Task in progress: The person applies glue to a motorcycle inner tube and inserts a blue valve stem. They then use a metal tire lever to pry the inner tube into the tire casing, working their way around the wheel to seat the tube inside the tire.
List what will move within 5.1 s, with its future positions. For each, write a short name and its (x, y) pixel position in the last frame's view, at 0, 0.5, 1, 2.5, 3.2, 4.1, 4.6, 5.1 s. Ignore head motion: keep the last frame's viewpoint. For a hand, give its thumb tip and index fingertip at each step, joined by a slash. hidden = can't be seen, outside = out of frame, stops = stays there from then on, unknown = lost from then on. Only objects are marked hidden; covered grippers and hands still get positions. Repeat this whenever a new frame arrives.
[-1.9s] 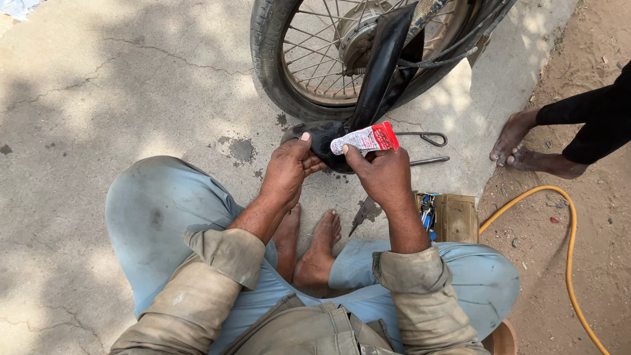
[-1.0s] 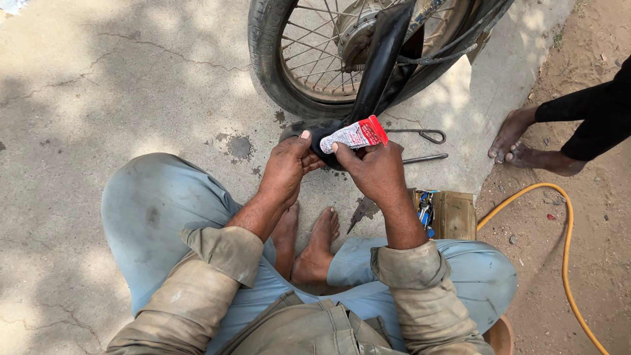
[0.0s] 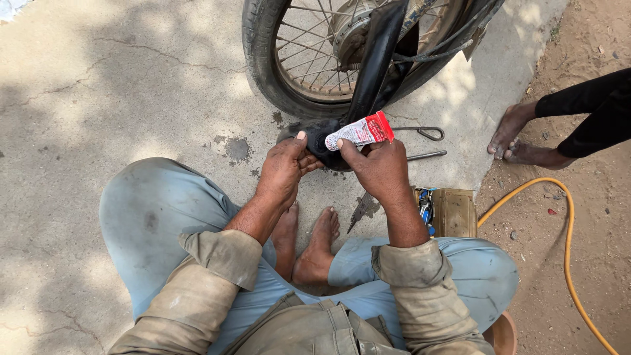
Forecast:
black rubber inner tube: (323, 134) (322, 134) (319, 131) (321, 135) (325, 139) (332, 133) (332, 131) (330, 123)
red and white glue tube: (361, 132) (362, 133) (360, 127) (353, 132) (372, 126) (461, 173) (424, 217) (424, 217)
left hand: (302, 132)/(313, 144) (301, 133)/(315, 143) (300, 132)/(313, 143) (301, 135)/(314, 147) (301, 135)/(312, 146) (293, 129)/(310, 132) (291, 119)/(306, 120) (291, 111)/(305, 115)
right hand: (338, 143)/(347, 140) (339, 143)/(346, 140) (339, 137)/(344, 137) (334, 148)/(345, 144) (353, 141)/(359, 143) (451, 183)/(454, 180) (439, 209)/(441, 209) (418, 185)/(420, 183)

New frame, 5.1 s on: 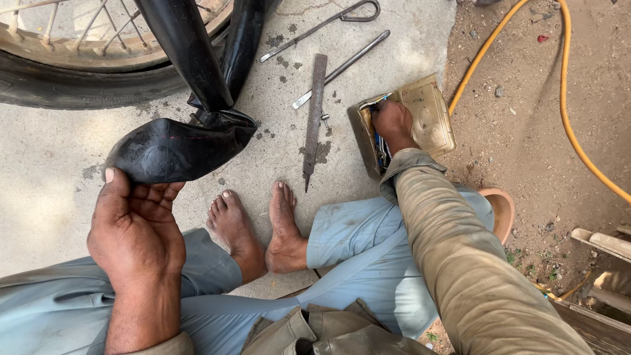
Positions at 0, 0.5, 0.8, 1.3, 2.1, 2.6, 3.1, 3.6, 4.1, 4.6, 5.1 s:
black rubber inner tube: (185, 146) (180, 144) (187, 146) (180, 176) (170, 177) (170, 178) (173, 177) (174, 176) (177, 172) (177, 176) (168, 170)
small round tire patch with blue backing: hidden (372, 111) (343, 125) (260, 189) (260, 197) (255, 216) (254, 218) (255, 216) (246, 219) (244, 220) (240, 212)
left hand: (105, 174)/(138, 158) (111, 172)/(138, 157) (217, 188)/(204, 176) (247, 229)/(215, 189) (241, 232)/(204, 180) (234, 231)/(207, 188) (240, 236)/(205, 176) (240, 236)/(209, 177) (233, 234)/(205, 170) (241, 233)/(210, 174) (224, 230)/(197, 171)
right hand: (373, 114)/(376, 108) (379, 108)/(379, 107) (349, 121)/(346, 113) (272, 190)/(271, 177) (275, 201)/(274, 189) (275, 223)/(265, 210) (268, 221)/(258, 199) (264, 223)/(256, 199) (256, 230)/(253, 206) (252, 221)/(249, 215) (308, 282)/(307, 282)

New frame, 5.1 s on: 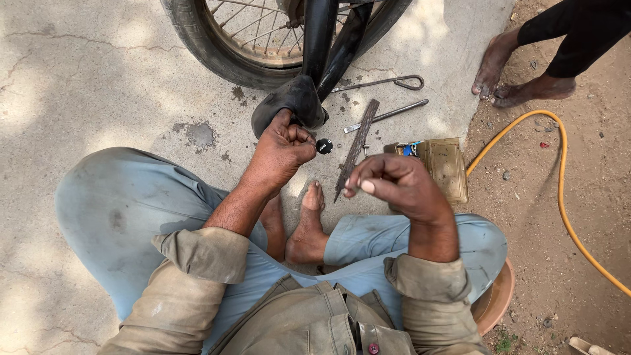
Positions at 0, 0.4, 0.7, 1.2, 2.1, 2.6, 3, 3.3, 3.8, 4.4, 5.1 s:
left hand: (312, 151)/(304, 112) (308, 149)/(302, 113) (315, 150)/(313, 113) (315, 147)/(308, 115) (324, 146)/(311, 113) (322, 147)/(309, 118) (319, 146)/(299, 113) (321, 145)/(297, 111) (318, 144)/(299, 112) (314, 141)/(298, 111) (312, 141)/(286, 109)
right hand: (369, 188)/(367, 189) (419, 134)/(422, 124) (351, 142)/(345, 138) (343, 153)/(340, 146) (338, 149)/(344, 130) (336, 151)/(343, 131) (340, 150)/(345, 130) (339, 150)/(345, 131) (329, 154)/(332, 147) (328, 152)/(326, 146) (326, 149)/(327, 145)

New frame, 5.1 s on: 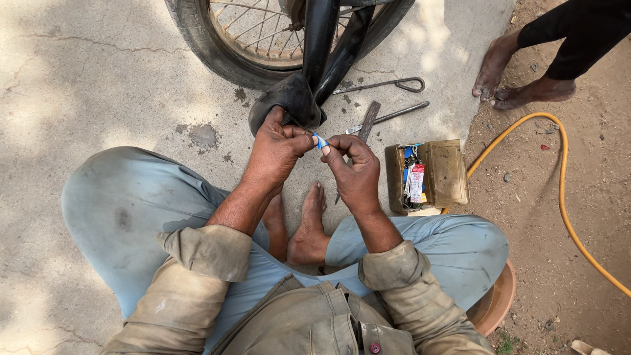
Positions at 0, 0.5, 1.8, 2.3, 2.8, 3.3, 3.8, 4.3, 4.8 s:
small round tire patch with blue backing: (319, 141) (322, 144) (324, 153) (323, 150) (322, 151) (318, 142) (319, 144) (317, 146) (316, 140)
left hand: (312, 140)/(287, 109) (314, 141)/(299, 109) (319, 150)/(308, 115) (317, 149)/(301, 111) (317, 148)/(297, 111) stops
right hand: (326, 148)/(327, 144) (335, 149)/(327, 145) (334, 151)/(330, 146) (332, 151)/(329, 133) (330, 152)/(329, 148) (343, 150)/(342, 147) (332, 146)/(334, 134) (328, 148)/(330, 138) (355, 145)/(359, 146)

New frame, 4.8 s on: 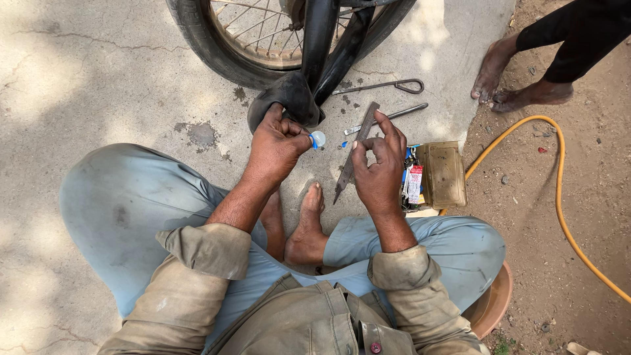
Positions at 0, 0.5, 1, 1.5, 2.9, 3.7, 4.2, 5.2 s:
black rubber inner tube: (289, 96) (289, 98) (279, 105) (271, 104) (273, 110) (283, 105) stops
small round tire patch with blue backing: (317, 140) (317, 138) (324, 104) (282, 44) (289, 56) (299, 119) (292, 118) (288, 118)
left hand: (310, 140)/(294, 109) (311, 141)/(287, 107) (256, 99)/(268, 105) (246, 97)/(262, 95) (252, 100)/(266, 101) (264, 101)/(277, 102) (264, 101)/(278, 109) (263, 99)/(276, 109)
right hand: (356, 146)/(360, 147) (314, 151)/(319, 143) (328, 112)/(334, 108) (287, 48)/(292, 49) (294, 60)/(297, 63) (309, 122)/(310, 119) (300, 123)/(301, 119) (293, 126)/(298, 125)

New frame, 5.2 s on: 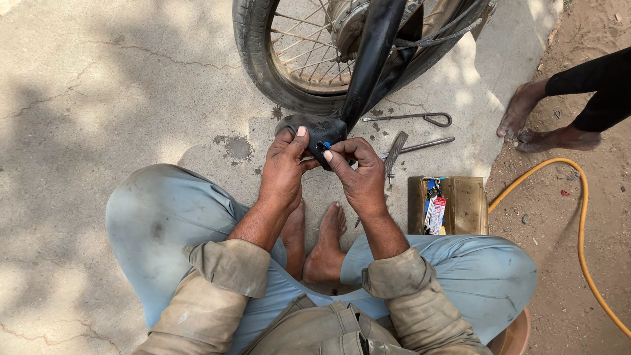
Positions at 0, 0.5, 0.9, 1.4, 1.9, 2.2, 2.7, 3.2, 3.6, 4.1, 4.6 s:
black rubber inner tube: (317, 132) (319, 132) (319, 137) (325, 146) (337, 150) (350, 175) (352, 180) (372, 169) (384, 132) (420, 24) (434, 6)
left hand: (300, 128)/(311, 138) (316, 144)/(315, 138) (318, 151)/(314, 130) (318, 143)/(314, 134) (312, 136)/(316, 129) (319, 185)/(331, 176) (361, 201)/(375, 212) (391, 191)/(414, 215) (385, 137)/(353, 123) (395, 12)/(377, 19) outside
right hand: (327, 155)/(331, 154) (334, 149)/(337, 147) (352, 150)/(354, 147) (367, 165)/(373, 154) (399, 145)/(397, 141) (404, 167)/(377, 166) (408, 183)/(413, 142) (421, 198)/(412, 171) (414, 148)/(410, 133) (446, 16)/(454, 22) (450, 5)/(448, 23)

